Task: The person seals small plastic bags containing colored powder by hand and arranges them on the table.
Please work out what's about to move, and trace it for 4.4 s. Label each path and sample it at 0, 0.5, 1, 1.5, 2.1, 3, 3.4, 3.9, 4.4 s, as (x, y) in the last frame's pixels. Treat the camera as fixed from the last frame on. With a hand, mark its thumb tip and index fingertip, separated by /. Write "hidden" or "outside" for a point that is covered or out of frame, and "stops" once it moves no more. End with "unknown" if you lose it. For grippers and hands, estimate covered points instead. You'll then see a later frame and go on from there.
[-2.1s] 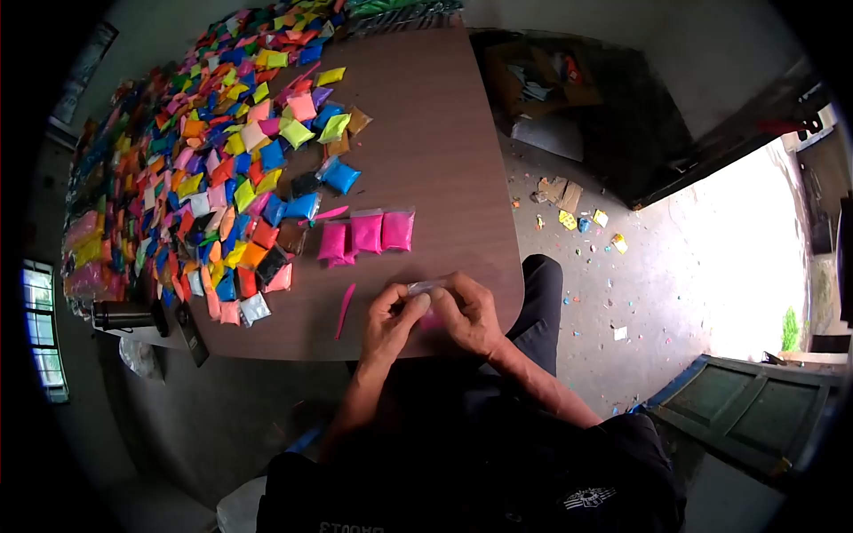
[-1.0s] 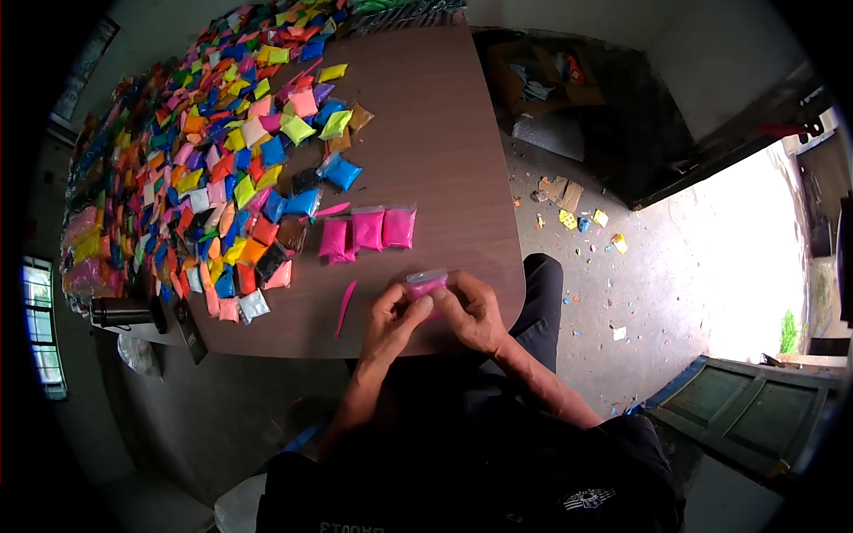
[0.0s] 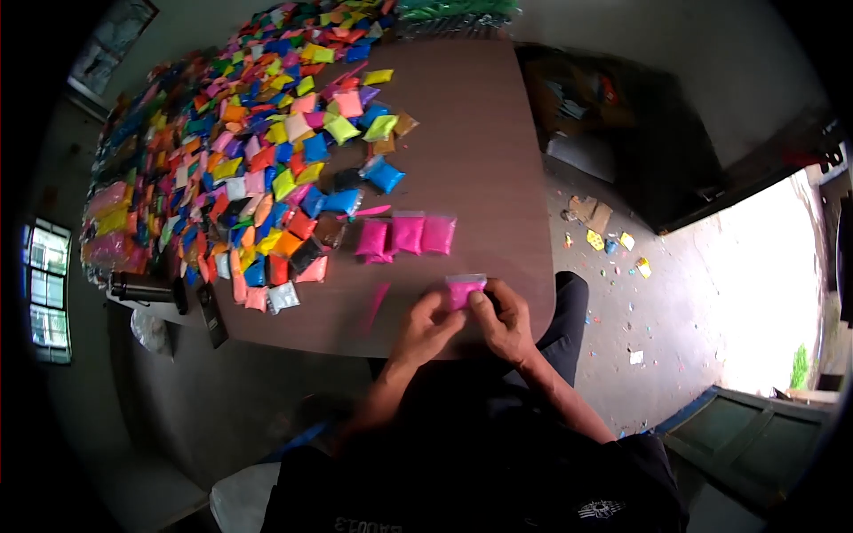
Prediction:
small zip bag of pink powder: (465, 292) (469, 301) (463, 308) (461, 313) (460, 313) (463, 288) (470, 283) (468, 286) (469, 298)
left hand: (462, 312)/(462, 296) (463, 306)/(464, 305) (457, 298)/(458, 302) (453, 299)/(451, 309) (453, 301)/(446, 312) (459, 305)/(456, 305) (465, 311)/(463, 306) (460, 305)/(463, 294) (458, 303)/(463, 298)

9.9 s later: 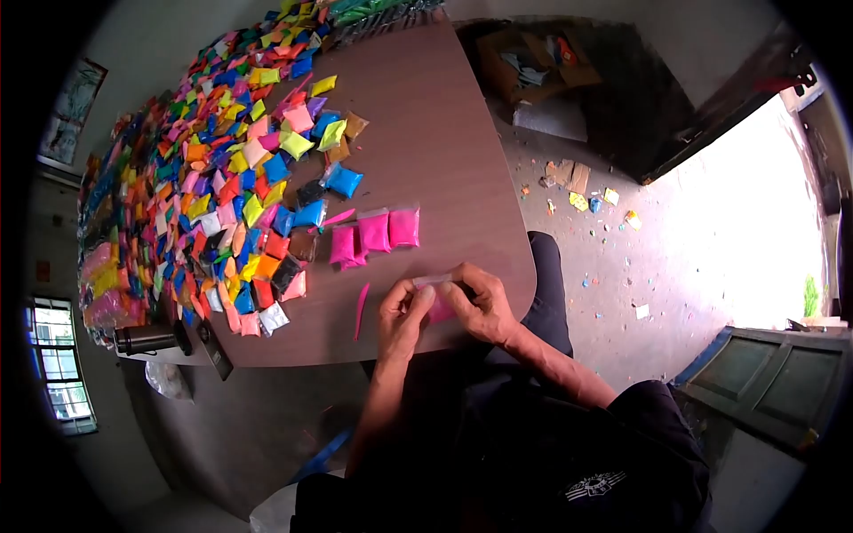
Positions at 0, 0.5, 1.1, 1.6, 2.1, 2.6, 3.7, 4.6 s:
small zip bag of pink powder: (437, 298) (436, 300) (438, 299) (436, 296) (420, 231) (403, 228) stops
small zip bag of pink powder: (267, 216) (267, 216) (267, 216) (267, 216) (267, 216) (267, 216) (267, 216) (249, 233)
left hand: (428, 288)/(430, 293) (427, 290)/(429, 287) (420, 289)/(427, 287) (408, 286)/(421, 286) (358, 305)/(368, 303) (335, 315)/(345, 314) (298, 279)/(297, 277) (232, 245)/(230, 240)
right hand: (445, 289)/(442, 280) (443, 291)/(442, 282) (446, 287)/(443, 282) (447, 281)/(445, 280) (429, 217)/(434, 218) (410, 211)/(422, 207) (438, 221)/(437, 213) (442, 220)/(439, 214)

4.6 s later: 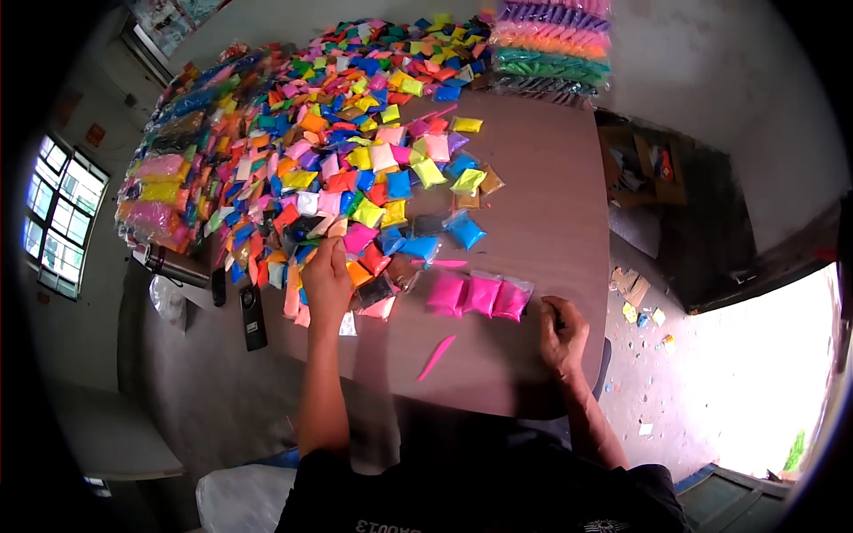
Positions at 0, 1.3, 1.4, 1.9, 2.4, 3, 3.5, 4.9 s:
small zip bag of pink powder: (359, 239) (499, 360) (501, 358) (506, 367) (509, 369) (513, 353) (517, 355) (503, 371)
left hand: (341, 243)/(339, 237) (491, 365)/(487, 371) (493, 362)/(493, 370) (496, 365)/(494, 373) (506, 370)/(505, 372) (511, 368)/(508, 372) (517, 371)/(510, 374) (500, 355)/(498, 366)
right hand: (547, 308)/(547, 301) (502, 367)/(505, 357) (506, 363)/(506, 355) (509, 364)/(508, 357) (516, 360)/(512, 365) (522, 352)/(520, 360) (523, 355)/(519, 354) (514, 361)/(513, 355)

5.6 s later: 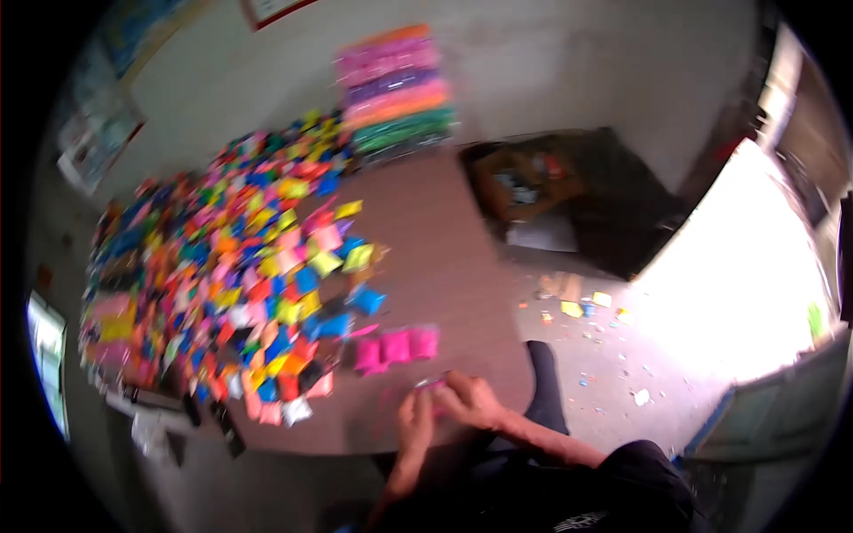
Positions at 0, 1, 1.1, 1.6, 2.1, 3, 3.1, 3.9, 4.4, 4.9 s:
small zip bag of pink powder: (433, 397) (478, 361) (487, 355) (482, 363) (457, 404) (459, 404) (458, 406) (462, 402) (457, 403) (455, 407)
left hand: (421, 390)/(431, 387) (485, 371)/(472, 371) (496, 366)/(481, 370) (479, 372)/(474, 382) (447, 398)/(449, 404) (449, 398)/(450, 402) (448, 399)/(447, 402) (452, 397)/(455, 402) (450, 396)/(450, 396) (447, 398)/(445, 398)
right hand: (438, 391)/(439, 385) (485, 367)/(478, 369) (494, 360)/(483, 364) (496, 360)/(487, 366) (469, 397)/(468, 393) (463, 404)/(463, 400) (464, 401)/(465, 400) (466, 404)/(467, 392) (461, 413)/(463, 392) (461, 414)/(463, 401)

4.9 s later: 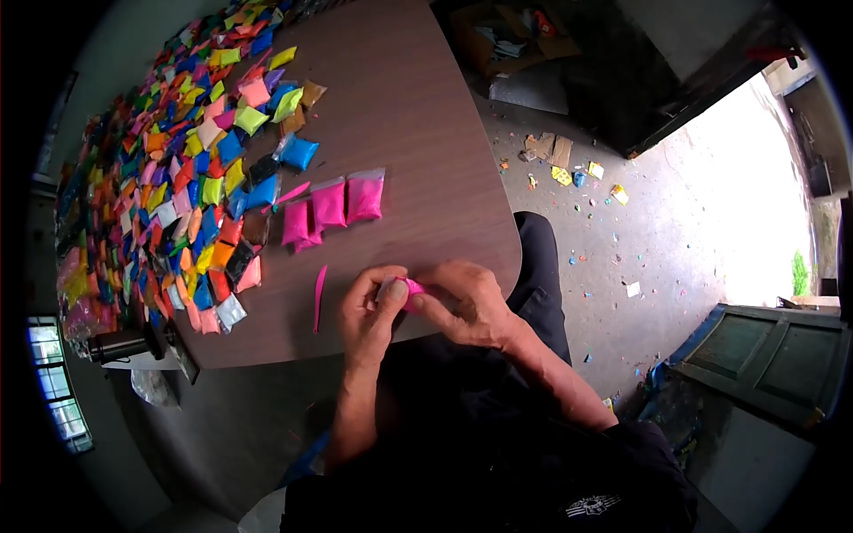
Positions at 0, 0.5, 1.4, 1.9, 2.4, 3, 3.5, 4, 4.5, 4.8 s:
small zip bag of pink powder: (409, 293) (412, 290) (594, 212) (637, 221) (582, 223) (451, 271) (436, 284) (430, 276) (432, 274) (428, 285)
left hand: (396, 279)/(395, 279) (406, 285)/(407, 287) (543, 318)/(524, 272) (528, 268)/(513, 231) (519, 306)/(518, 271) (455, 290)/(459, 284) (434, 290)/(433, 288) (429, 291)/(425, 295) (430, 290)/(427, 287) (421, 284)/(423, 287)
right hand: (418, 304)/(421, 284) (423, 299)/(423, 283) (617, 220)/(602, 213) (659, 230)/(642, 219) (593, 228)/(585, 220) (459, 297)/(474, 275) (445, 287)/(443, 274) (443, 275)/(439, 267) (441, 274)/(440, 266) (435, 281)/(438, 272)

